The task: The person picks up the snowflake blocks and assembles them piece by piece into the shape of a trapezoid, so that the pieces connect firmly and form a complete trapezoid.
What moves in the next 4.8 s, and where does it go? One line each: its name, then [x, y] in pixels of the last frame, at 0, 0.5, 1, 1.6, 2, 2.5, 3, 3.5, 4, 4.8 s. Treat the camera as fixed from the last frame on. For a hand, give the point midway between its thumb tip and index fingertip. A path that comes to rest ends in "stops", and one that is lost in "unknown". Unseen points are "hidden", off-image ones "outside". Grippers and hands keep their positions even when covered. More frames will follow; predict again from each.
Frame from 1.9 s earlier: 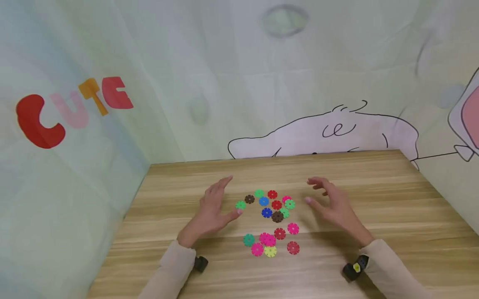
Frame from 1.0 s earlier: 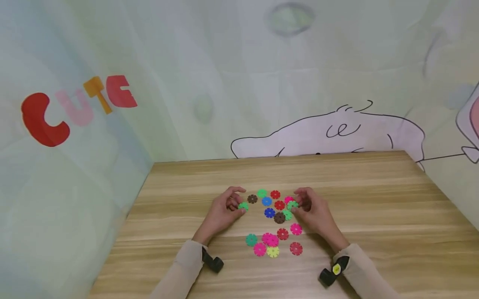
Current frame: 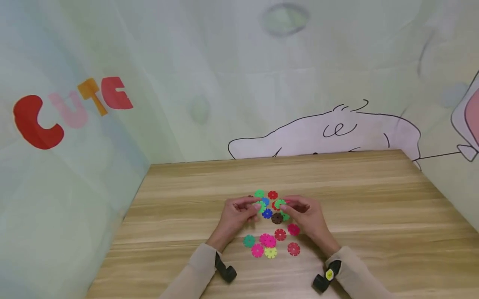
green snowflake block: [260, 206] [265, 207] [266, 212] [266, 214] [266, 213] [260, 207] [259, 204] [261, 205] [261, 206] [262, 209]
green snowflake block: [280, 203] [273, 208] [271, 211] [270, 212] [270, 211] [265, 205] [264, 203] [267, 205] [268, 205] [269, 208]
right hand: [272, 203] [267, 208] [266, 211] [265, 214] [264, 213] [278, 198] [276, 201] [274, 198] [271, 202] [269, 202]

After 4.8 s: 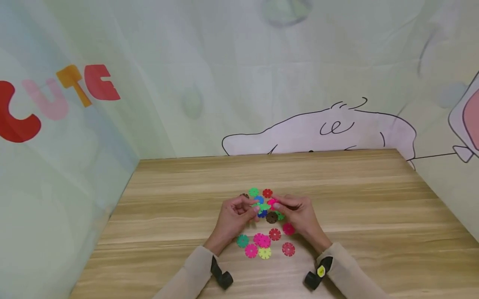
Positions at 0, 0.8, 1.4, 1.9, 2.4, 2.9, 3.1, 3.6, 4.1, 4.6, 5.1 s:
green snowflake block: [257, 208] [256, 210] [252, 223] [250, 221] [250, 220] [250, 221] [251, 222] [250, 226] [248, 230] [248, 227] [248, 224]
green snowflake block: [264, 207] [264, 208] [259, 219] [255, 214] [255, 214] [255, 214] [256, 215] [256, 219] [255, 222] [255, 221] [254, 216]
pink snowflake block: [273, 203] [272, 204] [266, 211] [262, 207] [261, 205] [262, 206] [263, 208] [264, 213] [263, 217] [262, 215] [260, 209]
brown snowflake block: [272, 218] [272, 218] [272, 218] [272, 218] [271, 217] [274, 212] [274, 211] [273, 211] [270, 212] [270, 210] [268, 205]
right hand: [264, 200] [262, 201] [258, 211] [273, 200] [263, 214] [266, 206] [267, 204] [265, 208] [261, 211] [262, 208] [273, 202]

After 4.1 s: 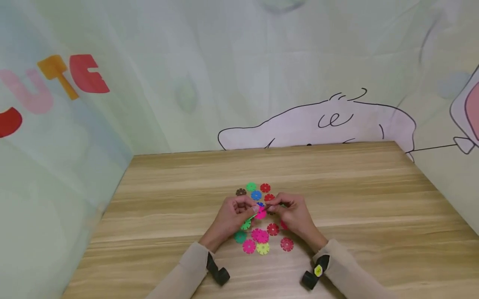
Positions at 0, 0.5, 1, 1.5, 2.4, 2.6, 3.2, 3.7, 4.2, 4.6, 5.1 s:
green snowflake block: [245, 225] [246, 223] [246, 219] [244, 215] [241, 209] [242, 210] hidden hidden [245, 221] stops
pink snowflake block: [260, 213] [260, 210] [258, 204] [257, 202] [259, 205] [258, 207] [258, 210] [257, 210] [254, 214] [254, 211] [253, 206]
brown snowflake block: [267, 207] [268, 205] [265, 200] [266, 198] [268, 203] [268, 205] [266, 206] [264, 205] [260, 209] [260, 210] [258, 201]
green snowflake block: hidden hidden [278, 204] [277, 203] [277, 199] [275, 200] [272, 201] [270, 202] [267, 206] [268, 205] [259, 192]
left hand: [250, 207] [249, 204] [247, 199] [249, 198] [251, 202] [252, 203] [252, 202] [251, 201] [252, 202] [251, 201] [246, 194]
right hand: [259, 206] [259, 203] [271, 197] [266, 203] [267, 197] [266, 198] [263, 199] [262, 200] [258, 207] [265, 196] [258, 206]

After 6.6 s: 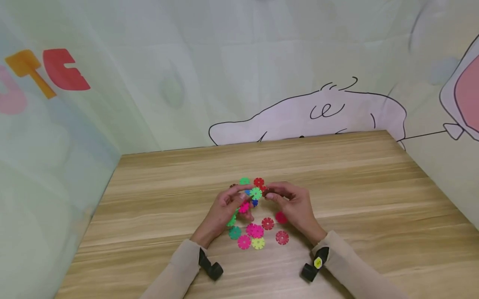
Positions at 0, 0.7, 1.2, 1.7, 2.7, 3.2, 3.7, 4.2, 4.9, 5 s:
green snowflake block: [231, 222] [232, 229] [240, 236] [227, 232] stops
green snowflake block: [236, 215] [241, 221] [245, 225] [234, 224] stops
pink snowflake block: [244, 208] [244, 212] [248, 216] [240, 216] stops
brown snowflake block: [250, 200] [250, 206] [252, 208] [246, 209] [246, 208] [246, 209] [245, 209] hidden hidden hidden
green snowflake block: [256, 194] [255, 198] [256, 200] [252, 202] stops
brown snowflake block: [266, 194] [263, 197] [264, 197] [260, 201] stops
pink snowflake block: [281, 218] [281, 218] [281, 218] [281, 218] [281, 214] [274, 200] [267, 200] stops
right hand: [258, 191] [254, 200] [254, 197] [261, 196] [269, 211] [264, 199] [257, 197] stops

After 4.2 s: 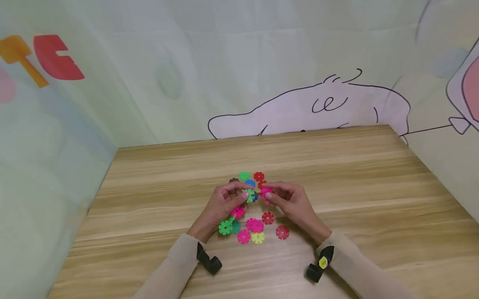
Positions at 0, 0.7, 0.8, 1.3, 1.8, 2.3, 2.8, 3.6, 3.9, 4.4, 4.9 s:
green snowflake block: [225, 228] [227, 228] [227, 227] [226, 229] [227, 232] [222, 236] [221, 235] [224, 234] [224, 234] [226, 237] [223, 238]
green snowflake block: [232, 219] [233, 219] [233, 219] [232, 222] [231, 223] [227, 228] [226, 227] [228, 225] [229, 225] [230, 229] [228, 230]
pink snowflake block: [238, 213] [239, 213] [239, 212] [239, 214] [236, 215] [233, 219] [231, 218] [232, 217] [234, 216] [235, 221] [233, 222]
green snowflake block: [249, 195] [250, 195] [250, 196] [250, 197] [248, 200] [244, 205] [243, 203] [240, 199] [240, 197] [242, 199] [243, 201]
pink snowflake block: [266, 194] [267, 193] [267, 193] [265, 196] [264, 196] [260, 199] [258, 196] [257, 194] [258, 193] [260, 196] [262, 201]
red snowflake block: [268, 218] [268, 218] [268, 218] [268, 218] [268, 218] [268, 218] [268, 218] [271, 212] [273, 204] [274, 198] [273, 198]
left hand: [241, 191] [242, 191] [242, 191] [243, 192] [243, 191] [245, 193] [242, 192] [242, 193] [244, 195] [246, 198] [247, 202]
right hand: [255, 190] [257, 189] [257, 190] [257, 192] [255, 193] [254, 196] [257, 200] [258, 202] [262, 200] stops

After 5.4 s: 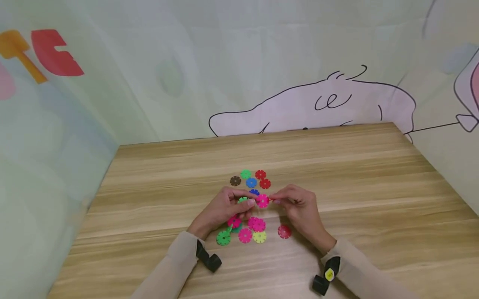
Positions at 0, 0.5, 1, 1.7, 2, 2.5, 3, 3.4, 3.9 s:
red snowflake block: [284, 232] [284, 232] [284, 232] [284, 232] [285, 232] [285, 216] [283, 200] [279, 194] [275, 193]
right hand: [263, 199] [260, 197] [269, 209] [272, 229] [271, 227] [271, 215] [272, 197] [268, 191] [266, 189]

